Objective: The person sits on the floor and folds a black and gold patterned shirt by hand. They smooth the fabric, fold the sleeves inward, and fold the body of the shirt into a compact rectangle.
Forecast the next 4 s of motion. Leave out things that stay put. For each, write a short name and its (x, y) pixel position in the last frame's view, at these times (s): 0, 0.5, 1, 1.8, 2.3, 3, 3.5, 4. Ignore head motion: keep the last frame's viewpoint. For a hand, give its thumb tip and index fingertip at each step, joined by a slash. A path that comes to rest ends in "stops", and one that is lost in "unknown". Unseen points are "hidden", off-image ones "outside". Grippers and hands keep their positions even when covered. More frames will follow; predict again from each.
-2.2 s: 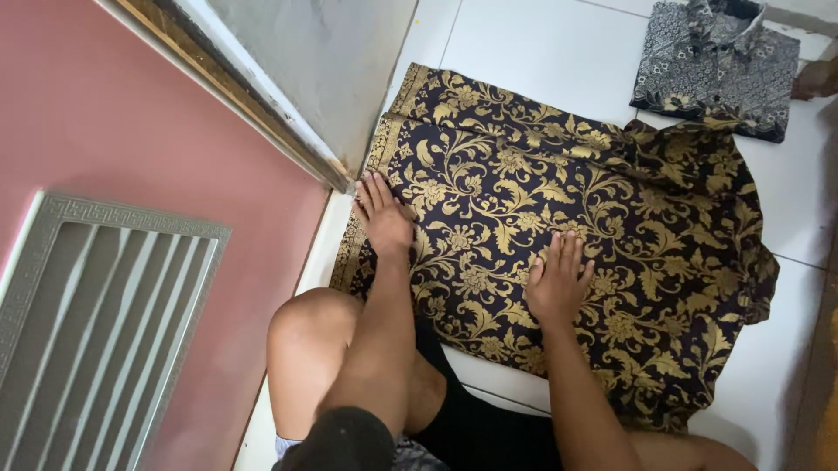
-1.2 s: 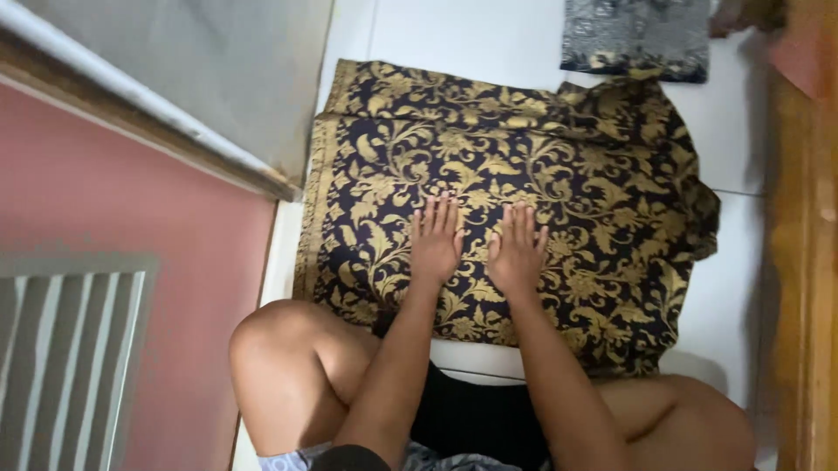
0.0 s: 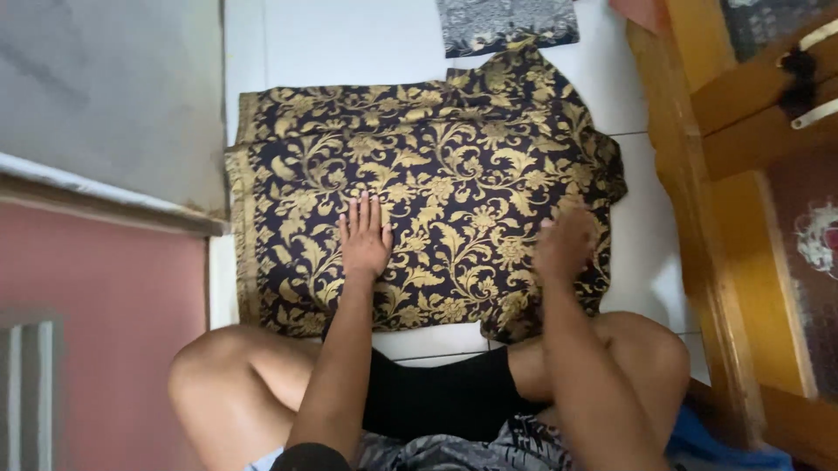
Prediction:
left hand: (389, 226)/(375, 197) (375, 252)/(354, 224) (396, 251)/(381, 220) (330, 222)/(313, 197) (298, 235)/(276, 220) (367, 249)/(345, 221) (406, 298)/(409, 281) (450, 310)/(459, 284)
right hand: (553, 229)/(569, 213) (468, 236)/(474, 205) (436, 226)/(435, 198) (424, 223)/(427, 195) (425, 225)/(427, 194) (471, 249)/(473, 219) (505, 289)/(500, 272) (511, 304)/(500, 274)

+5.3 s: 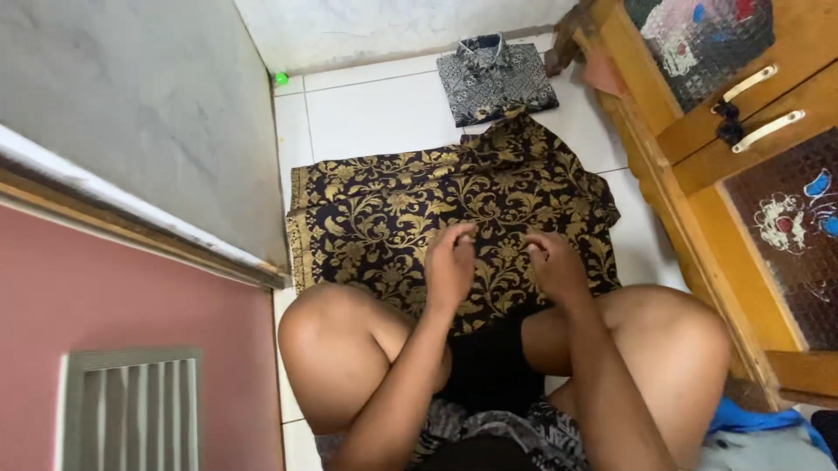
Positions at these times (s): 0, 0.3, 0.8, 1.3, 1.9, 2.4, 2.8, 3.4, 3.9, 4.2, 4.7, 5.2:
black and gold patterned shirt: (456, 229) (456, 229) (456, 229) (462, 224) (456, 220) (447, 227) (450, 225) (451, 216) (455, 226) (455, 224) (461, 191) (458, 208)
left hand: (465, 239)/(473, 227) (466, 234)/(476, 224) (438, 237)/(443, 231) (481, 145)/(475, 141) (480, 121)/(476, 111) (505, 168)/(502, 149) (501, 167)/(498, 145) (486, 111)/(471, 114) (489, 145)/(473, 142) (481, 141)/(477, 141) (483, 94)/(492, 83) (485, 162)/(484, 146)
right hand: (531, 245)/(523, 237) (522, 234)/(515, 227) (515, 212)/(504, 209) (529, 156)/(521, 153) (525, 157)/(520, 154) (553, 155)/(550, 153) (554, 151)/(559, 136) (522, 163)/(525, 138) (520, 157)/(526, 167) (520, 160)/(524, 171) (521, 158)/(527, 138) (519, 160)/(526, 141)

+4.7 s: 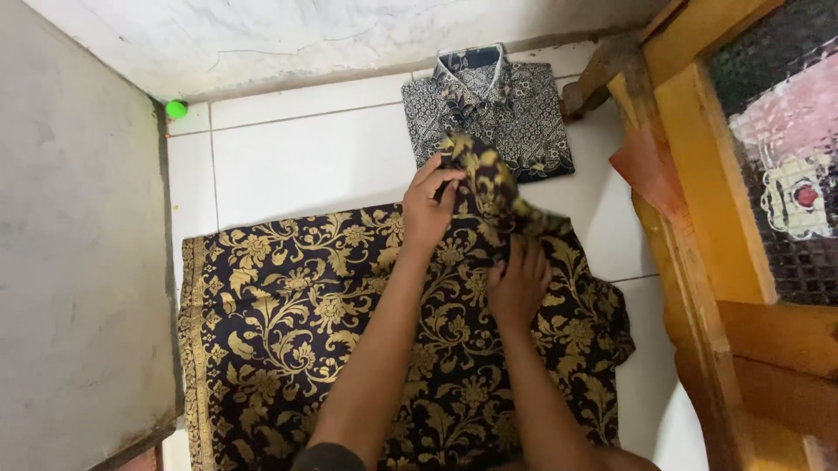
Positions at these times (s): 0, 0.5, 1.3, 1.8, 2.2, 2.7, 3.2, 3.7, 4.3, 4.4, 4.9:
left hand: (449, 185)/(462, 172) (451, 270)/(452, 244) (329, 285)/(315, 258) (293, 278)/(291, 256) (244, 266)/(233, 239) (240, 265)/(223, 241) (353, 285)/(336, 255) (347, 286)/(330, 254) (339, 425)/(334, 389) (330, 467)/(325, 425) outside
right hand: (503, 263)/(513, 238) (501, 261)/(513, 235) (387, 290)/(391, 258) (386, 290)/(388, 257) (390, 289)/(392, 255) (390, 290)/(393, 257) (391, 288)/(395, 256) (502, 280)/(530, 250) (479, 389)/(482, 359) (474, 421)/(478, 392) outside

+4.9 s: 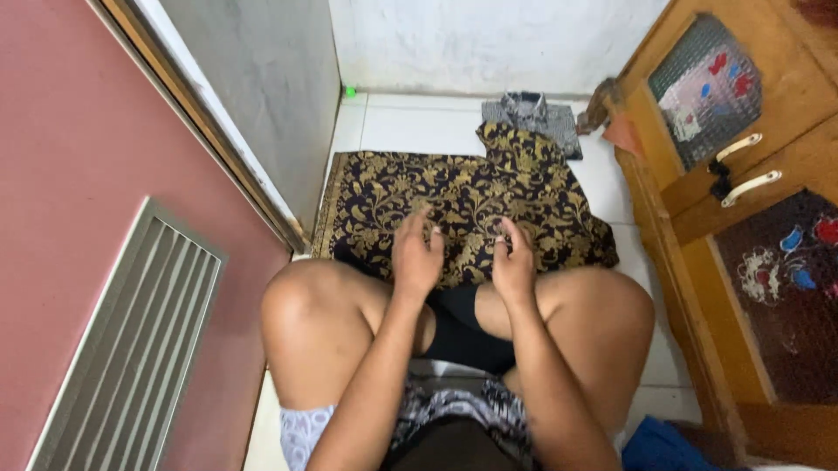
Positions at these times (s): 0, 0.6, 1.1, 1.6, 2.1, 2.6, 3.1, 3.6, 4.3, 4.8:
left hand: (435, 228)/(427, 206) (410, 224)/(409, 210) (427, 210)/(419, 193) (444, 205)/(441, 189) (443, 208)/(444, 196) (456, 207)/(454, 190) (464, 200)/(463, 176) (481, 185)/(482, 167) (446, 180)/(437, 164) (406, 179)/(404, 165)
right hand: (499, 239)/(505, 217) (479, 214)/(487, 198) (484, 220)/(495, 200) (495, 210)/(509, 193) (498, 230)/(511, 215) (517, 201)/(531, 191) (532, 188)/(550, 176) (490, 180)/(498, 165) (491, 180)/(500, 165) (479, 182)/(483, 160)

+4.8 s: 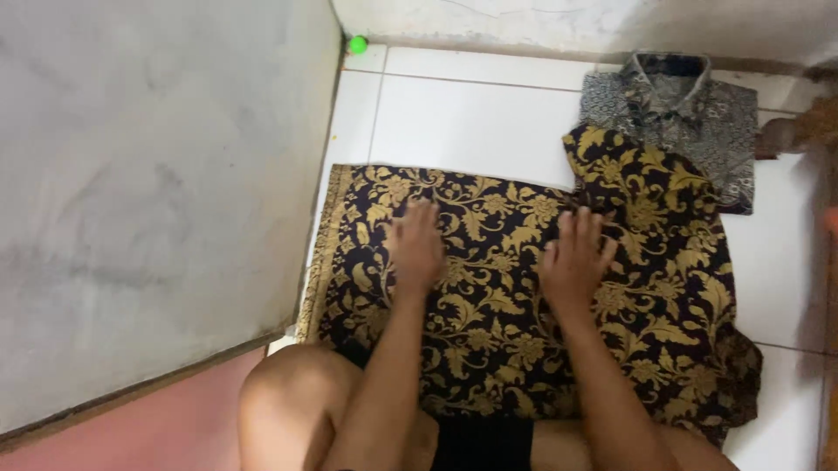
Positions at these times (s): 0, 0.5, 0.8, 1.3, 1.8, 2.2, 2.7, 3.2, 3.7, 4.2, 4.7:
left hand: (438, 228)/(437, 200) (391, 203)/(380, 176) (432, 210)/(432, 184) (388, 197)/(376, 165) (380, 187)/(370, 157) (417, 208)/(407, 178) (372, 207)/(350, 185) (447, 231)/(437, 200) (515, 248)/(516, 215) (527, 262)/(533, 229) (526, 262)/(532, 229)
right hand: (553, 245)/(568, 213) (490, 253)/(502, 220) (490, 253)/(502, 222) (491, 250)/(501, 219) (461, 222)/(476, 190) (461, 221)/(474, 190) (463, 220)/(477, 189) (532, 255)/(562, 229) (575, 270)/(602, 247) (677, 275)/(716, 263) (636, 246)/(671, 227)

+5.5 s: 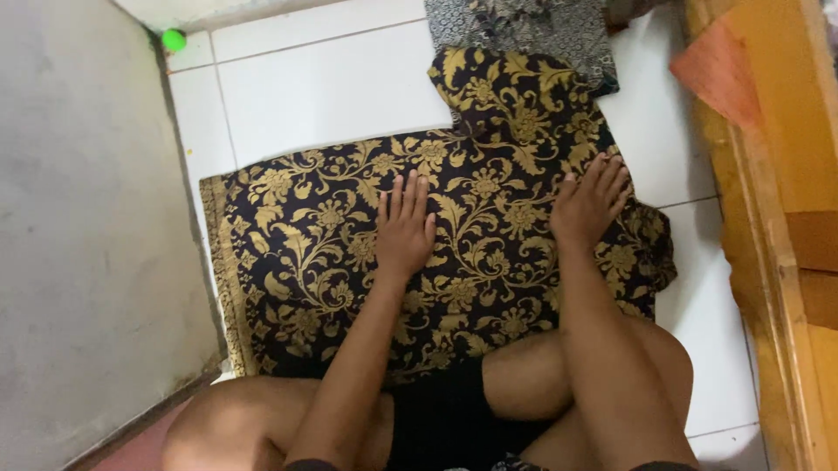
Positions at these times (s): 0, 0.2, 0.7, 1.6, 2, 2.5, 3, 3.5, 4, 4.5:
left hand: (433, 213)/(426, 178) (434, 213)/(426, 178) (367, 289)/(352, 257) outside/(315, 439) (363, 449)/(341, 409) (421, 318)/(411, 284) (288, 332)/(255, 316) (313, 330)/(289, 309) (402, 311)/(397, 279) (283, 297)/(261, 276)
right hand: (571, 176)/(603, 156) (574, 174)/(607, 153) (473, 227)/(490, 184) (493, 392)/(509, 346) (486, 353)/(492, 317) (437, 296)/(434, 264) stops

